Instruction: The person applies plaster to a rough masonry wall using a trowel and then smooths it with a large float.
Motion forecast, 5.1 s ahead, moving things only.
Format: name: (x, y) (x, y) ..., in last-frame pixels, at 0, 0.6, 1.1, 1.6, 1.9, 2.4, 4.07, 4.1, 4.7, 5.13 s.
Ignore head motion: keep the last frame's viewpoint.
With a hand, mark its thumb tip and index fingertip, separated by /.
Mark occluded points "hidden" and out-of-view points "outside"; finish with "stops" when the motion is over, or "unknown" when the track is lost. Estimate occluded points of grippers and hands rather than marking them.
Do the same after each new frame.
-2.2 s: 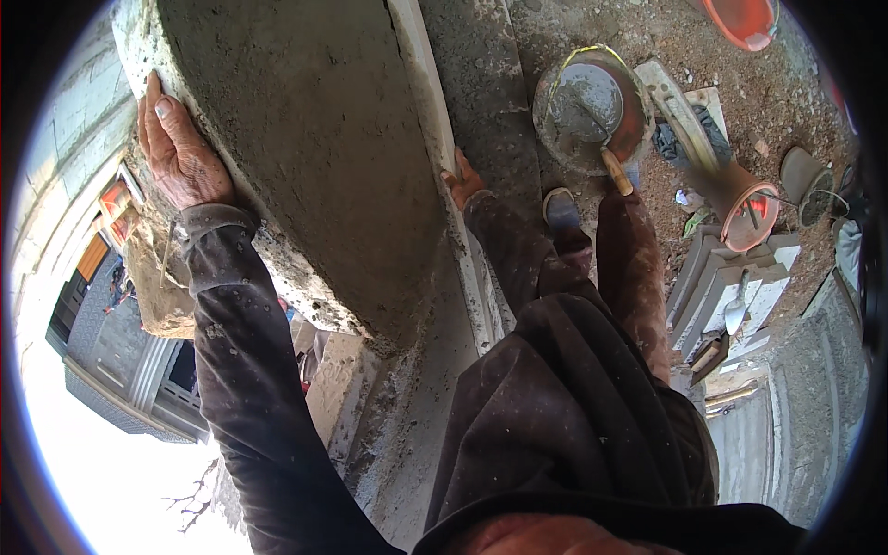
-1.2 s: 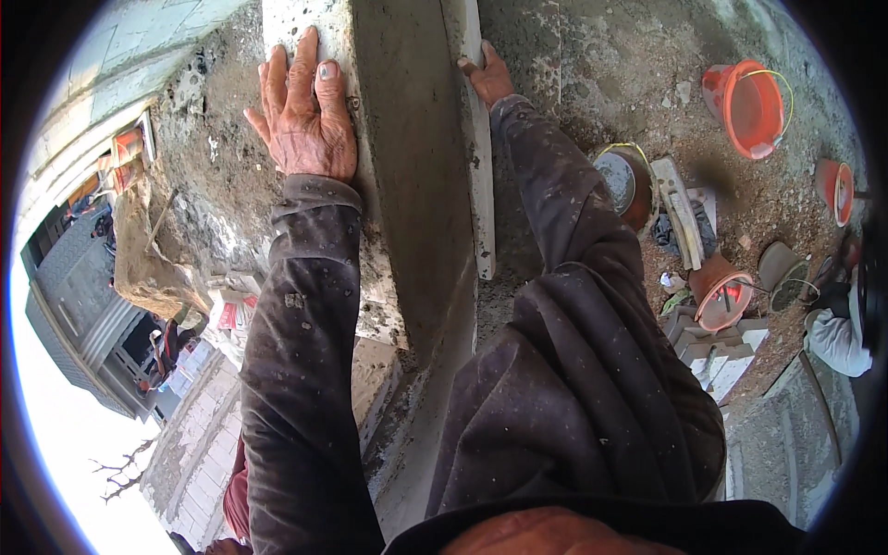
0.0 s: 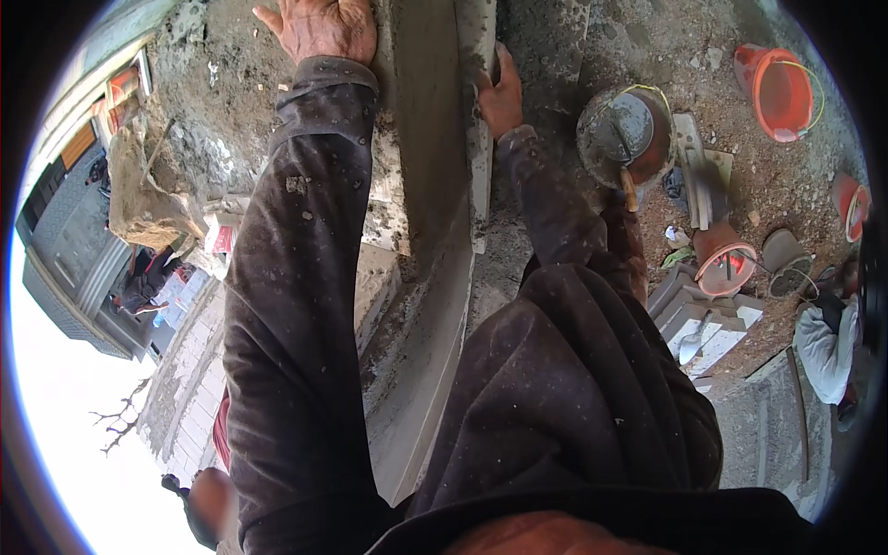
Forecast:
long straightedge screed board: (477, 69) (482, 54) (412, 72) (451, 58) (381, 78) (440, 48) (486, 115) (484, 122) (570, 196) (641, 276)
left hand: outside outside outside outside outside outside outside outside outside (649, 336)/(648, 323)
right hand: (478, 69)/(501, 43) (477, 37)/(496, 13) (438, 224)/(472, 179) (448, 108)/(490, 67) (432, 233)/(471, 180) (432, 73)/(480, 24) (476, 111)/(499, 106) (474, 123)/(496, 118) (572, 220)/(576, 204) (640, 249)/(639, 217)

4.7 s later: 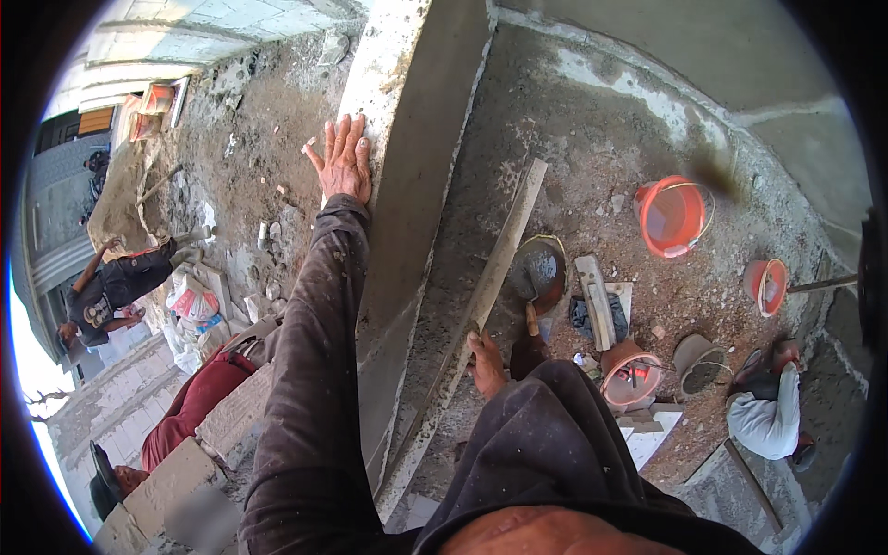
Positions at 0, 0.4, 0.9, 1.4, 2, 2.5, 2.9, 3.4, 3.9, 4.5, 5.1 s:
long straightedge screed board: (476, 319) (514, 361) (472, 417) (437, 487) outside outside outside outside outside hidden hidden
left hand: (363, 141)/(359, 117) (506, 383)/(503, 374) (449, 534)/(438, 518) outside outside outside outside outside outside outside outside/(445, 548)
right hand: (473, 334)/(482, 327) (522, 351)/(525, 332) (479, 409)/(476, 395) (429, 471)/(435, 466) (437, 513)/(456, 497) (432, 433)/(426, 427) (437, 448)/(428, 441) (411, 507)/(407, 496) (450, 520)/(451, 512) (529, 522)/(524, 516) (529, 527)/(532, 520)

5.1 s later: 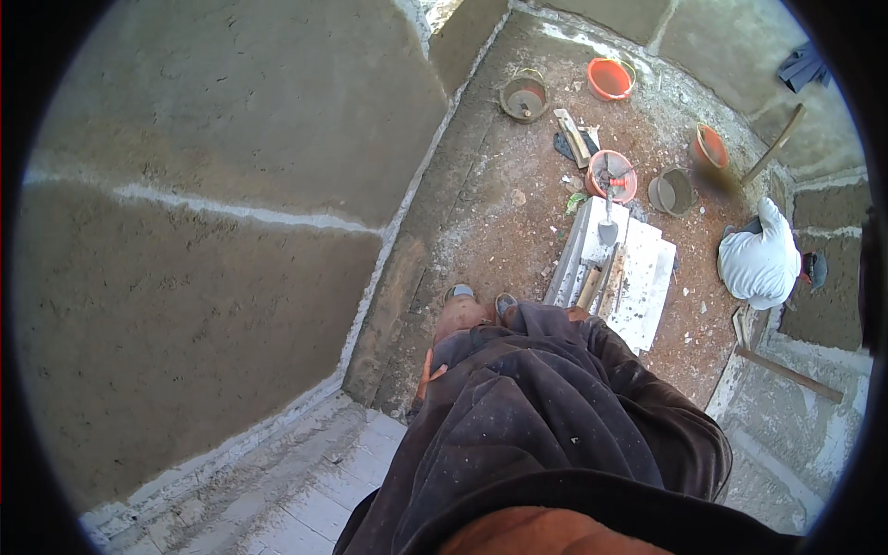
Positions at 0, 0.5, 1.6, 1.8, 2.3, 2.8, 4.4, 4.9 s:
wooden-handled trowel: (524, 107) (524, 107) (524, 107) (524, 107) (524, 107) (543, 95) stops
left hand: (441, 360)/(434, 345) (373, 216)/(374, 214) (398, 19)/(388, 3) (396, 21)/(384, 8) unknown
right hand: (550, 318)/(552, 315) (548, 273)/(552, 271) (566, 135)/(570, 139) (557, 119)/(565, 122) (556, 106)/(560, 103) (552, 103)/(555, 104) (548, 98)/(550, 96) (548, 101)/(550, 98)

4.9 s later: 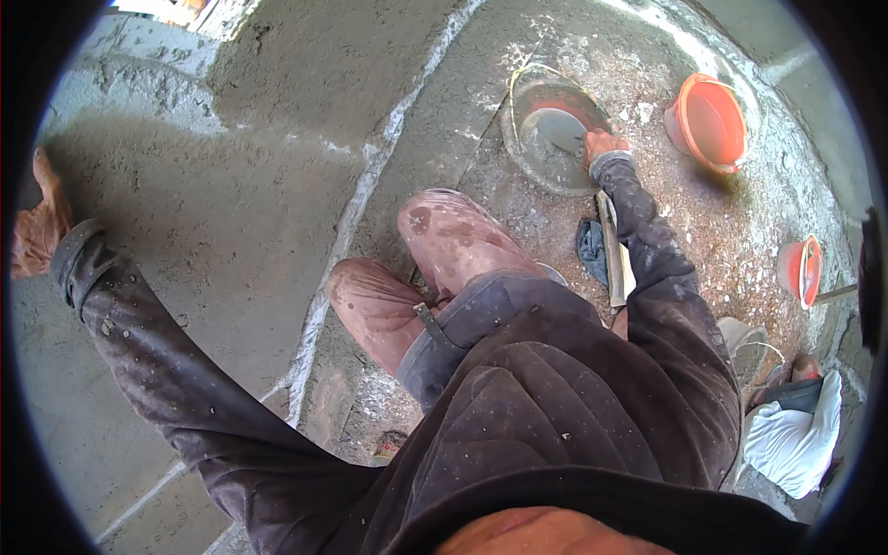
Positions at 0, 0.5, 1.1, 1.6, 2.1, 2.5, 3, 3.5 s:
wooden-handled trowel: (572, 142) (541, 130) (310, 65) (563, 156) (547, 156) (573, 146) (553, 156) (584, 45)
right hand: (585, 155)/(590, 145) (575, 159)/(569, 163) (326, 133)/(339, 114) (562, 155)/(567, 146) (560, 168)/(558, 176) (587, 157)/(593, 151) (584, 162)/(587, 160) (588, 104)/(579, 97)

